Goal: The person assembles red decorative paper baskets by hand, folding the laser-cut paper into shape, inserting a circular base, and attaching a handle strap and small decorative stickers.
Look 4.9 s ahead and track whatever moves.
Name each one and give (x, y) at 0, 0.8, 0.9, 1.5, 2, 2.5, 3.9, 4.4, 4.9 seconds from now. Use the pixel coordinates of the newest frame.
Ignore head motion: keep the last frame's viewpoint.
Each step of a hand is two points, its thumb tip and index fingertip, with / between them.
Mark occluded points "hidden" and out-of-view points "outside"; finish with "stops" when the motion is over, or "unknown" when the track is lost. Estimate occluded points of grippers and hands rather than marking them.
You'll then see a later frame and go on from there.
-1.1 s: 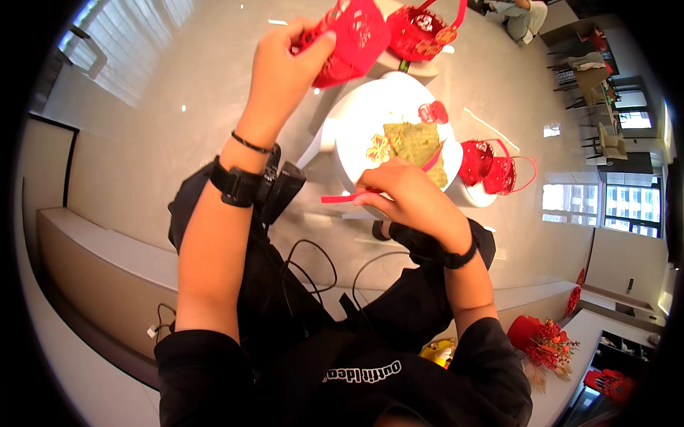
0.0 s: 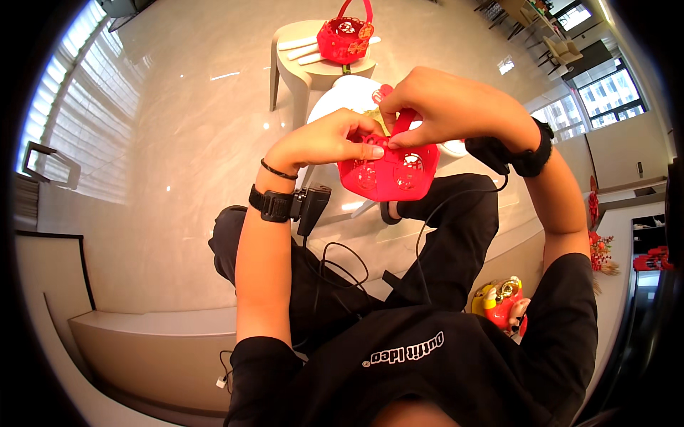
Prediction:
red laser-cut paper basket: (388, 169) (383, 168) (381, 169) (375, 161) (374, 163) (376, 161) (377, 159) (373, 158) (376, 132)
red handle strap: (404, 120) (393, 121) (391, 122) (389, 114) (378, 114) (375, 116) (373, 113) (366, 113) (344, 84)
left hand: (383, 157)/(383, 150) (375, 155)/(374, 153) (374, 156)/(375, 153) (375, 145)/(375, 142) (374, 148)/(376, 140) (369, 144)/(367, 141) (366, 136)/(367, 139) (360, 139)/(367, 136) (349, 115)/(351, 111)
right hand: (402, 138)/(401, 121) (390, 143)/(388, 127) (390, 142)/(388, 127) (385, 134)/(385, 118) (385, 136)/(375, 119) (377, 130)/(372, 113) (375, 129)/(376, 112) (369, 129)/(370, 110) (360, 92)/(341, 71)

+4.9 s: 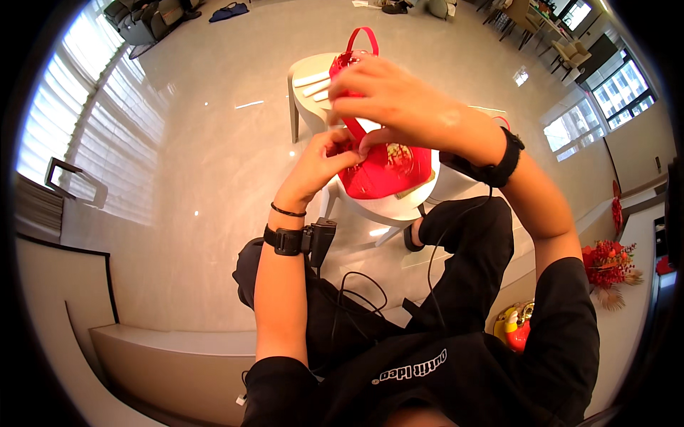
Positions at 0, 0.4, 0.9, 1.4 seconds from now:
red laser-cut paper basket: (385, 169) (363, 127) (354, 127) (346, 127)
red handle strap: (352, 124) (300, 97) (306, 106) (300, 115)
left hand: (360, 153)/(362, 148) (350, 128)/(352, 113) (346, 128)/(346, 116) (312, 129)/(312, 120)
right hand: (367, 132)/(346, 114) (372, 136)/(376, 114) (366, 132)/(368, 117) (405, 156)/(408, 124)

